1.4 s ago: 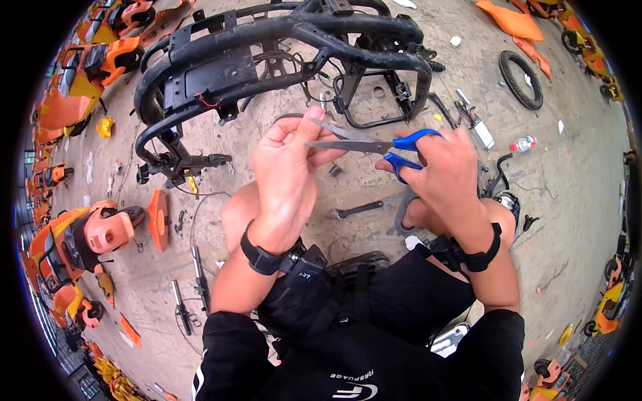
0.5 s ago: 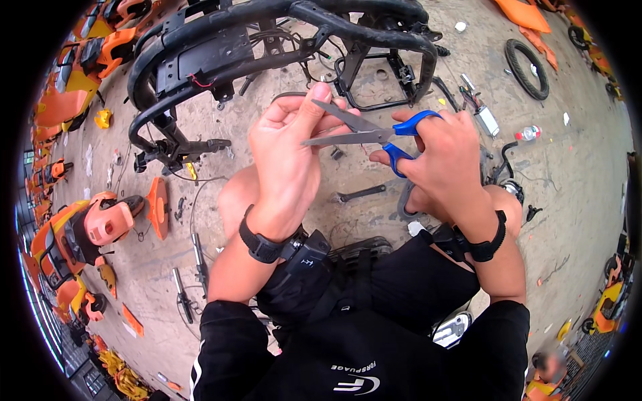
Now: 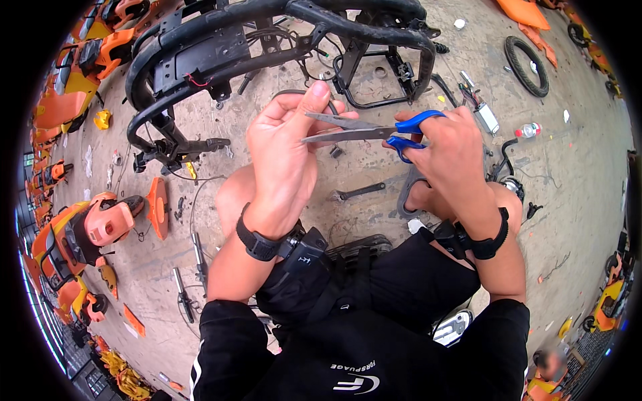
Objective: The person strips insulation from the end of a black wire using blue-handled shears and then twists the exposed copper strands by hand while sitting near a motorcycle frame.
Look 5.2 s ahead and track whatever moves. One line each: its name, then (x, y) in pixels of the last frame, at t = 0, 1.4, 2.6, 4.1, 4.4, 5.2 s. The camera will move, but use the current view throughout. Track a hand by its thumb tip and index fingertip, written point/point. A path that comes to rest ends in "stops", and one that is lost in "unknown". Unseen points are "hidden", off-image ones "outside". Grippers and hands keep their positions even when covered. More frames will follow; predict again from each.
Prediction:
blue-handled scissors: (386, 132) (376, 131) (376, 133) (376, 125) (406, 105) (446, 73)
black wire: (293, 91) (274, 83) (273, 89) (276, 84) (286, 82) (406, 112)
left hand: (318, 86)/(322, 97) (300, 75)/(301, 87) (297, 81)/(301, 91) (298, 77)/(301, 88) (311, 77)/(318, 91) (395, 173)/(413, 174)
right hand: (401, 143)/(405, 122) (382, 191)/(414, 152) (379, 171)/(406, 148) (380, 156)/(401, 135) (379, 141)/(383, 120) (411, 88)/(394, 82)

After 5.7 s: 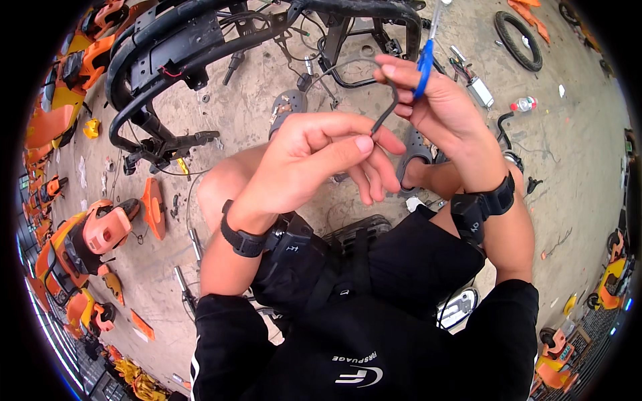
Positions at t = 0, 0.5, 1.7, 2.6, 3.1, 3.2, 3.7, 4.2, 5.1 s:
blue-handled scissors: (429, 45) (427, 46) (385, 98) (386, 108) (384, 120) (383, 122) (386, 135) (387, 147) (445, 82)
black wire: (393, 90) (389, 95) (305, 75) (319, 74) (314, 79) (311, 78) (319, 92) (314, 100) (290, 106)
left hand: (368, 138)/(396, 148) (359, 136)/(379, 138) (346, 101)/(357, 95) (344, 111)/(353, 97) (329, 117)/(345, 108) (329, 120)/(345, 110) (311, 142)/(337, 127) (304, 141)/(332, 131) (326, 102)/(326, 96)
right hand: (393, 68)/(377, 61) (383, 76)/(376, 71) (386, 125)/(403, 93) (387, 151)/(399, 97) (385, 160)/(407, 121) (389, 162)/(406, 118) (393, 157)/(407, 140) (384, 186)/(412, 181) (418, 108)/(395, 145)

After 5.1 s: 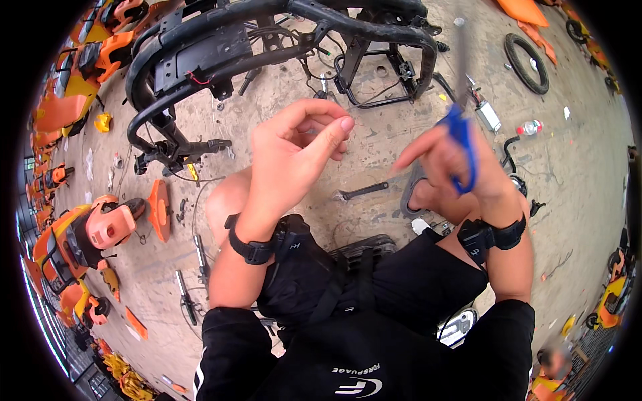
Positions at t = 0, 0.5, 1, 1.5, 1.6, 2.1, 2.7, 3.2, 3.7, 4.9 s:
blue-handled scissors: (458, 112) (556, 111) (509, 94) (425, 83) (419, 81) (442, 110) (392, 114) (403, 89) (394, 88) (355, 63)
black wire: (313, 125) (332, 139) (348, 151) (362, 162) (369, 162) (382, 165) (327, 86) (358, 112) (346, 111) (318, 146)
left hand: (348, 124)/(347, 118) (360, 124)/(353, 107) (346, 120)/(341, 125) (357, 183)/(360, 186) (364, 198)/(364, 196) (350, 80)/(374, 84) (347, 83)/(358, 85) (406, 165)/(398, 104) (400, 163)/(387, 100) (366, 140)/(361, 81)
right hand: (434, 136)/(409, 169) (541, 91)/(511, 84) (500, 69)/(468, 74) (409, 85)/(393, 114) (407, 86)/(383, 112) (405, 126)/(383, 163) (365, 139)/(370, 151) (375, 118)/(364, 127) (371, 121)/(356, 138) (377, 155)/(399, 158)

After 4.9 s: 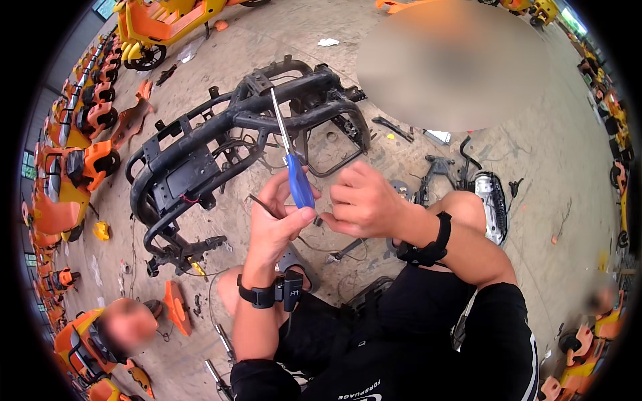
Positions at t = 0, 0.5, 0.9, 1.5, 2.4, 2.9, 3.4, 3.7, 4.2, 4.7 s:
blue-handled scissors: (291, 158) (316, 163) (324, 161) (374, 125) (321, 131) (323, 149) (330, 148) (331, 151) (337, 162) (327, 167)
black wire: (286, 226) (314, 219) (290, 204) hidden hidden hidden hidden hidden hidden hidden
left hand: (314, 212)/(301, 169) (332, 218)/(314, 174) (337, 215)/(321, 176) (343, 198)/(319, 164) (363, 165)/(340, 168) (364, 178)/(337, 193) (368, 183)/(345, 187) (369, 187)/(345, 188) (364, 194)/(343, 185) (351, 204)/(323, 163)
right hand: (332, 217)/(348, 213) (337, 216)/(343, 211) (331, 186)/(324, 180) (361, 141)/(354, 140) (330, 393)/(297, 378) (279, 396)/(263, 381) outside/(256, 383) outside/(250, 383) (422, 333)/(398, 269) (337, 197)/(330, 173)

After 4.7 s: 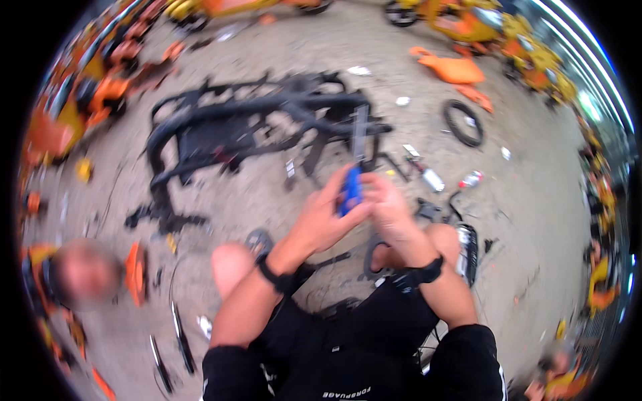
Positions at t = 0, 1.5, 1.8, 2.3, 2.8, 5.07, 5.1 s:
blue-handled scissors: (355, 172) (345, 181) (373, 174) (364, 186) (384, 180) (351, 208) (351, 208)
black wire: hidden (321, 195) (342, 187) (336, 199) (313, 175) (319, 204) (319, 204)
left hand: (368, 208)/(350, 169) (310, 166)/(341, 157) (330, 180)/(343, 178) (334, 189)/(334, 177) (318, 181)/(327, 180) (312, 209)/(314, 203) (312, 209)/(314, 203)
right hand: (359, 199)/(353, 179) (330, 209)/(346, 173) (348, 198)/(367, 162) (342, 209)/(362, 171) (352, 205)/(366, 170) (361, 222)/(360, 190) (361, 222)/(359, 191)

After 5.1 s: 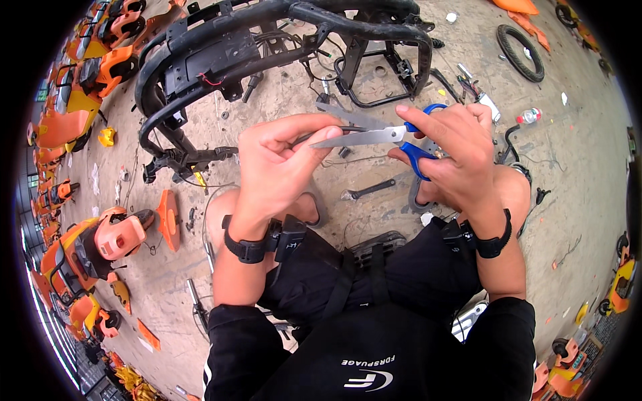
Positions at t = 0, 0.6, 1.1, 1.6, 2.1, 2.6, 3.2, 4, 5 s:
right hand: (407, 154)/(405, 110) (410, 152)/(409, 115) (412, 153)/(410, 114) (426, 150)/(414, 115) (425, 149)/(412, 115) (426, 148)/(412, 114) (427, 150)/(416, 114) (428, 147)/(417, 116) (419, 152)/(417, 122)

